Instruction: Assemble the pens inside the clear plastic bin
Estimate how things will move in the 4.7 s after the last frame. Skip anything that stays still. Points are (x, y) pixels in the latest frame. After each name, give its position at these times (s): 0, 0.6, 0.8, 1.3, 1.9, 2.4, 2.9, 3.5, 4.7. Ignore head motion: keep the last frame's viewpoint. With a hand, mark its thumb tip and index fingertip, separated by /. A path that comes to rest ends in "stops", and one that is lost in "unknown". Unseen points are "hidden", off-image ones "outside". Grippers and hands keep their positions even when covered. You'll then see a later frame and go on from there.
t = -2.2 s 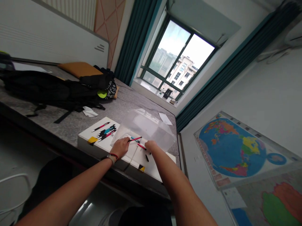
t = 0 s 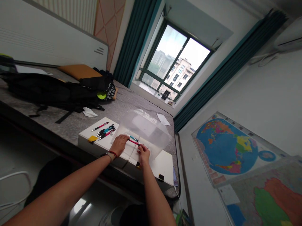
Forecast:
right hand: (140, 146)/(140, 145) (138, 146)/(140, 146) (138, 146)/(139, 146) (140, 144)/(137, 150) stops

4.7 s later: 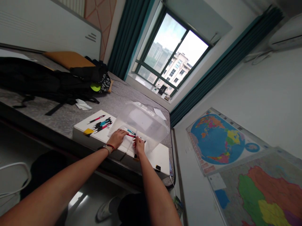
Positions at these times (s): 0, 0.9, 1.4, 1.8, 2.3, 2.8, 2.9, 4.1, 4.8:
red pen with black grip: (131, 136) (120, 130) (93, 114) (99, 119) (100, 119) (99, 121) stops
red pen barrel: hidden (138, 138) (138, 138) (138, 138) (138, 138) (138, 138) (138, 138) (139, 134) (129, 133)
left hand: (124, 136)/(130, 134) (113, 134)/(114, 131) (89, 117)/(89, 115) (96, 121)/(97, 120) (99, 120)/(97, 119) (118, 122)/(120, 115) (132, 138)/(135, 135) (137, 134)/(136, 134) (128, 127)/(128, 127)
right hand: (139, 136)/(134, 141) (139, 139)/(135, 142) (139, 139)/(135, 142) (139, 140)/(135, 142) (139, 140)/(135, 142) (136, 140)/(134, 143) (133, 141)/(133, 142) stops

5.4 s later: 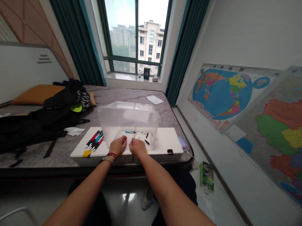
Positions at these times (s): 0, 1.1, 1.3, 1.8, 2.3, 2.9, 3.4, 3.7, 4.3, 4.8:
right hand: (131, 142)/(133, 142) (131, 142)/(133, 143) (130, 142)/(133, 143) (130, 142)/(133, 143) (130, 142)/(132, 143) (129, 142)/(132, 142) (143, 135)/(141, 132) (145, 144)/(144, 140) (142, 136)/(141, 134) (142, 132)/(141, 132)

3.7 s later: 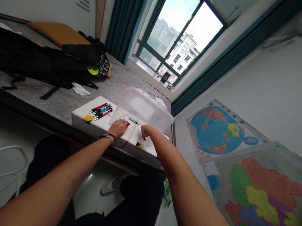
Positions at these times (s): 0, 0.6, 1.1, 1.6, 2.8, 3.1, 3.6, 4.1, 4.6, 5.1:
black pen grip: (145, 131) (145, 131) (145, 131) (145, 131) (145, 131) (145, 131) (142, 128) (143, 127) (133, 125) (132, 126)
right hand: (144, 139)/(144, 135) (144, 131)/(143, 129) (145, 128)/(144, 127) (144, 128)/(142, 127) (140, 116)/(139, 116) (143, 120)/(139, 117) (145, 129)/(144, 129) (147, 128)/(145, 128) (133, 127)/(131, 126) (146, 123)/(143, 118)

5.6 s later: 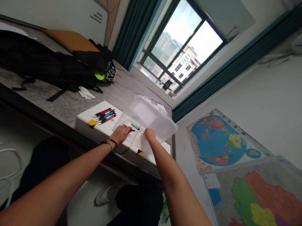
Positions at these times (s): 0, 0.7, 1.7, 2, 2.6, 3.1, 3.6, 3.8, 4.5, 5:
black pen grip: (134, 131) (135, 132) (138, 135) stops
right hand: (146, 133)/(145, 133) (141, 132)/(140, 132) (137, 136)/(137, 134) (137, 136)/(137, 134) (137, 135)/(137, 134) (137, 135)/(137, 136) (139, 134)/(138, 135) (139, 135)/(138, 134) (140, 133)/(138, 137) (140, 134)/(138, 139)

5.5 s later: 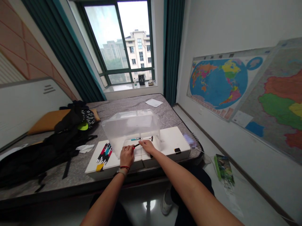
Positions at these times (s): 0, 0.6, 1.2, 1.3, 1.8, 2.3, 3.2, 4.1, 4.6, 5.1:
red pen barrel: (133, 147) (133, 148) (130, 149) (129, 147) (137, 144) (139, 145) (130, 146) stops
left hand: (133, 149)/(135, 146) (133, 150)/(136, 146) (131, 149)/(132, 147) (130, 149)/(131, 147) (140, 146)/(139, 142) (138, 146)/(139, 143) (133, 144)/(134, 144) (136, 145)/(134, 144) stops
right hand: (139, 141)/(143, 148) (140, 141)/(142, 146) (144, 137)/(145, 143) (144, 137)/(145, 144) (142, 140)/(144, 144) (141, 141)/(143, 145) unknown

